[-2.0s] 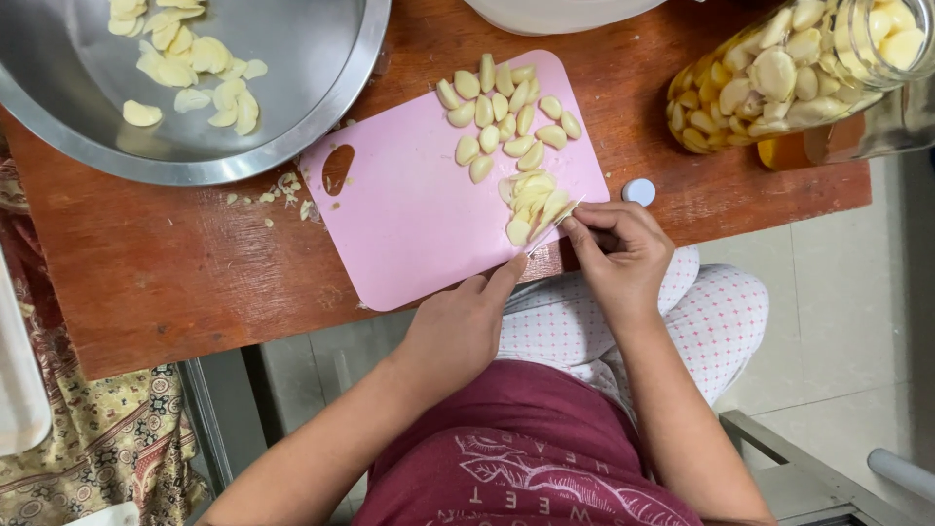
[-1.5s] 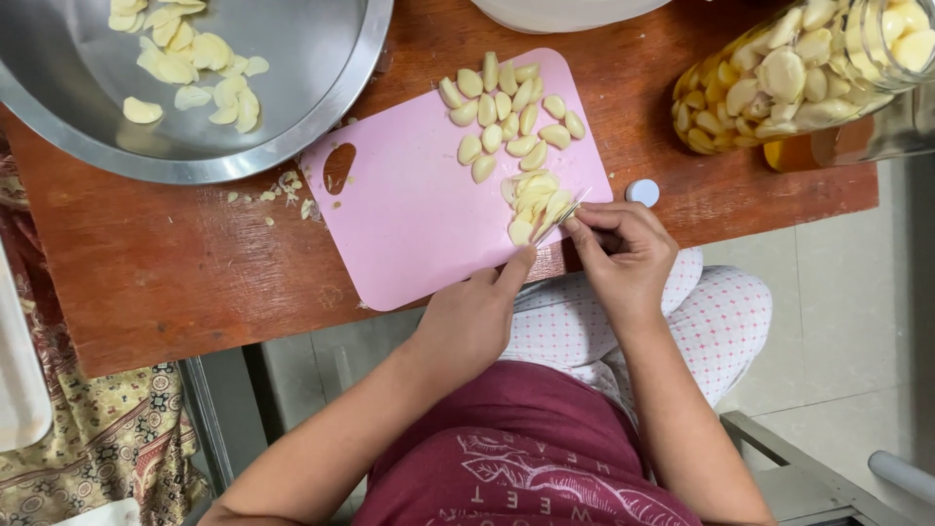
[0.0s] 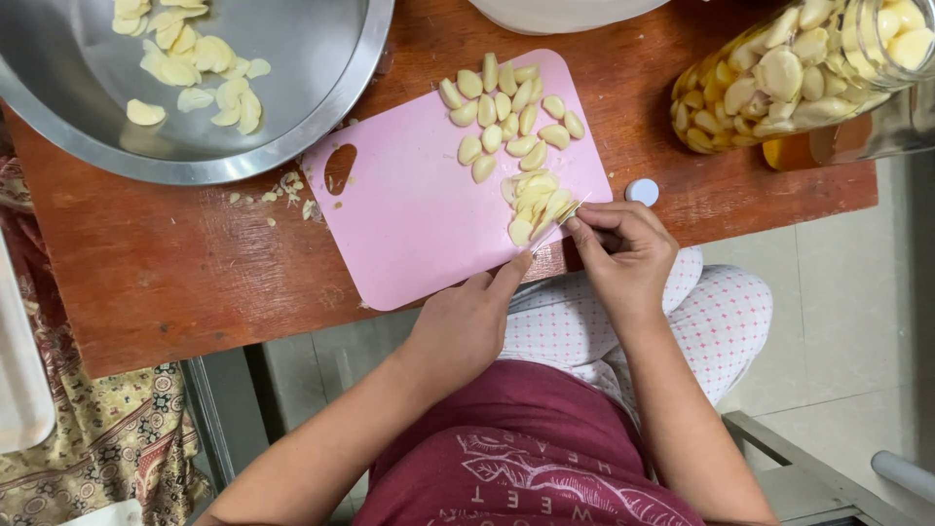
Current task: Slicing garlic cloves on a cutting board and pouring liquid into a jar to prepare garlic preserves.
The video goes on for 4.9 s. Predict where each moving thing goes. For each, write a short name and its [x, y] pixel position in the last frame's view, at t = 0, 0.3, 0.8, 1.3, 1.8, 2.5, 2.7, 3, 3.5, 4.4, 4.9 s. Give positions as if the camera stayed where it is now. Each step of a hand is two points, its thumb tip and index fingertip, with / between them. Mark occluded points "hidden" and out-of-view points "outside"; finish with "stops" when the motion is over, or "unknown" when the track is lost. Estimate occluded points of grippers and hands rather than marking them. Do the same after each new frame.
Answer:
small paring knife: [535, 244] [542, 234] [546, 234] [532, 248] [537, 243] [551, 227] [546, 232] [521, 237] [480, 243] stops
glass bottle of amber liquid: [868, 131] [868, 131] [868, 131] [868, 131] [868, 131] [868, 131] [868, 131] [868, 131] [868, 131] outside outside
peeled garlic clove: [570, 215] [569, 214] [568, 215] [570, 215] [570, 213] [569, 214] [569, 214] [566, 219] outside hidden hidden
left hand: [503, 295]/[522, 256] [508, 288]/[527, 248] [505, 290]/[531, 246] [502, 304]/[520, 266] [503, 297]/[521, 261] [516, 279]/[539, 237] [507, 287]/[533, 243] [485, 286]/[511, 247] [472, 260]/[475, 232] [472, 253]/[460, 226] [467, 249]/[464, 238]
right hand: [571, 217]/[582, 211] [571, 215]/[582, 209] [571, 216]/[581, 210] [570, 217]/[581, 211] [571, 216]/[582, 210] [572, 216]/[582, 210] [573, 215]/[584, 207] [559, 225]/[575, 211] outside [850, 101]/outside outside

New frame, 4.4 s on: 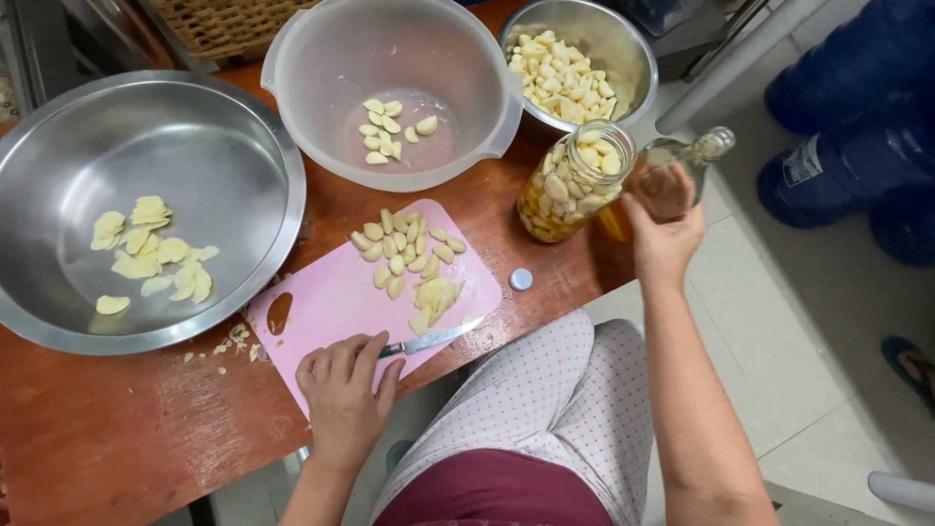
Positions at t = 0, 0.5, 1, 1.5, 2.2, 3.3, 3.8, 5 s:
glass bottle of amber liquid: [665, 181] [767, 117] [773, 78] [760, 70] [758, 63] [754, 60] [754, 57] [737, 46]
right hand: [624, 194]/[670, 163] [775, 106]/[736, 93] [731, 57]/[689, 73] [704, 48]/[693, 66] [710, 37]/[695, 57] [708, 39]/[689, 51] [733, 30]/[695, 52] [704, 28]/[678, 46]

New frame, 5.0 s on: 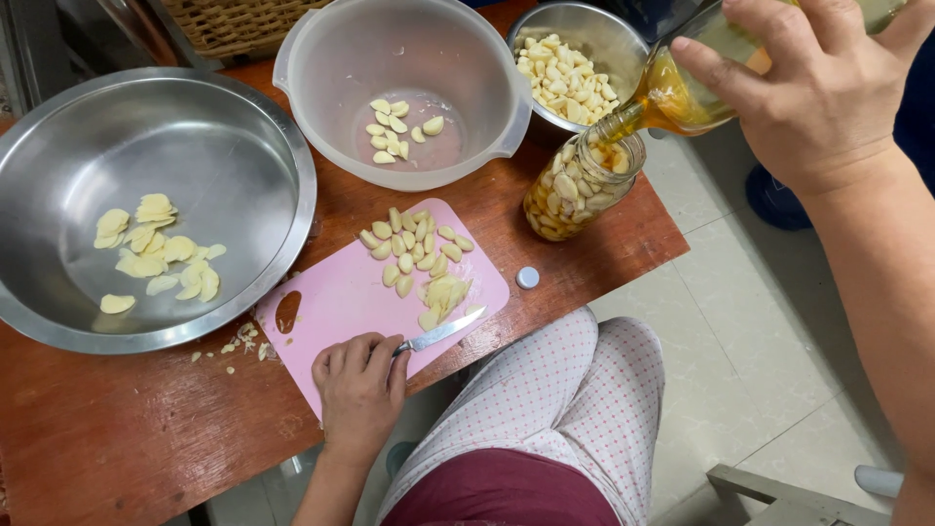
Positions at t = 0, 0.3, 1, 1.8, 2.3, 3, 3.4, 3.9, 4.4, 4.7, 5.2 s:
glass bottle of amber liquid: [745, 48] [743, 43] [766, 45] [777, 72] [765, 69] [747, 49] [769, 51] [777, 73] [768, 61] [757, 54] [762, 47]
right hand: [711, 31]/[687, 48] [716, 18]/[683, 43] [751, 16]/[709, 40] [731, 56]/[713, 73] [715, 49]/[702, 67] [722, 22]/[690, 50] [767, 30]/[709, 47] [745, 49]/[714, 70] [726, 31]/[706, 57] [751, 26]/[695, 45] [765, 18]/[705, 35]

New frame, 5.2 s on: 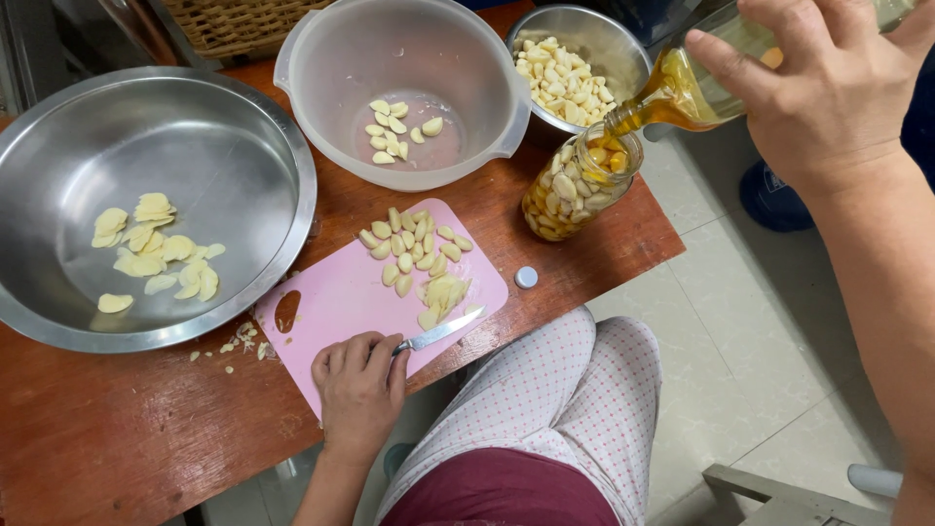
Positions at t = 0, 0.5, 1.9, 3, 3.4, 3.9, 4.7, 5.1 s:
glass bottle of amber liquid: [758, 50] [782, 52] [755, 57] [780, 76] [765, 73] [753, 62] [775, 72] [780, 81]
right hand: [761, 22]/[703, 38] [776, 26]/[723, 45] [738, 27]/[699, 46] [745, 50]/[720, 71] [736, 35]/[707, 63] [723, 35]/[697, 52] [754, 40]/[715, 62] [752, 47]/[717, 72]

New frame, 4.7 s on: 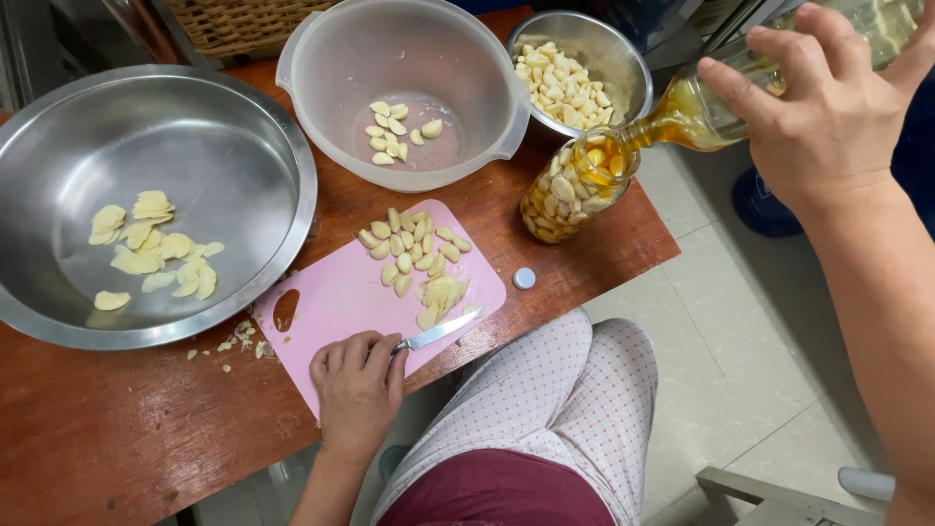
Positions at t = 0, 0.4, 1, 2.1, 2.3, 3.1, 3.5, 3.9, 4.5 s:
glass bottle of amber liquid: [767, 79] [772, 87] [747, 115] [716, 166] [715, 170] [702, 178] [697, 178] [700, 178] [703, 171]
right hand: [747, 47]/[710, 68] [745, 54]/[711, 77] [756, 135]/[713, 86] [718, 201]/[706, 135] [716, 204]/[705, 138] [706, 216]/[695, 149] [698, 219]/[690, 151] [698, 217]/[693, 149] [701, 210]/[698, 141]

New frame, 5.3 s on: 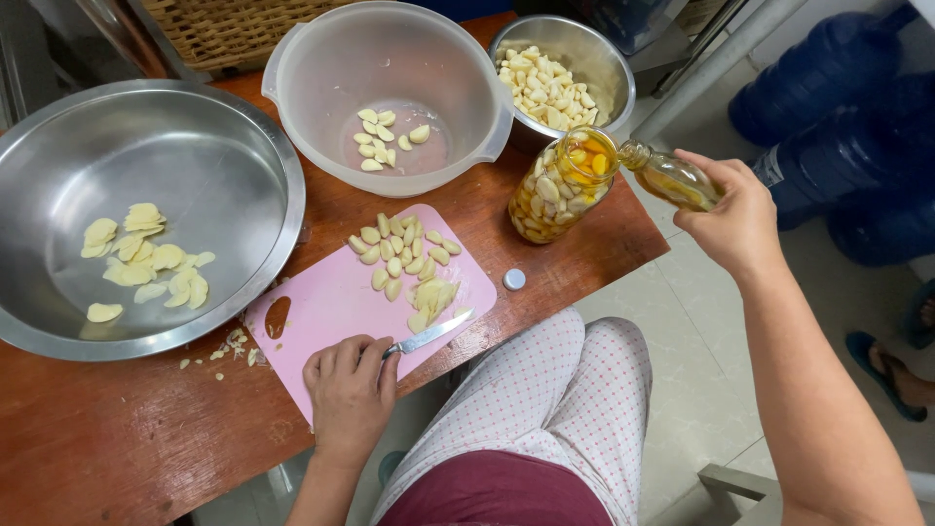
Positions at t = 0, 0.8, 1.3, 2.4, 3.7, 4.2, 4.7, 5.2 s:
small paring knife: [405, 345] [403, 347] [404, 344] [402, 342] [366, 376] [309, 302] [329, 266] [325, 264]
glass bottle of amber liquid: [681, 183] [651, 228] [634, 193] [621, 200] stops
left hand: [396, 355]/[391, 343] [395, 355]/[390, 343] [395, 354]/[387, 339] [381, 358]/[389, 341] [365, 393]/[368, 367] [291, 330]/[302, 305] [304, 300]/[310, 286] [311, 292]/[311, 288]
right hand: [687, 219]/[676, 155] [651, 264]/[639, 210] [607, 210]/[639, 170] [578, 271]/[605, 244] [467, 301]/[444, 266] [491, 296]/[481, 273] [471, 354]/[464, 339] [424, 423]/[413, 398]

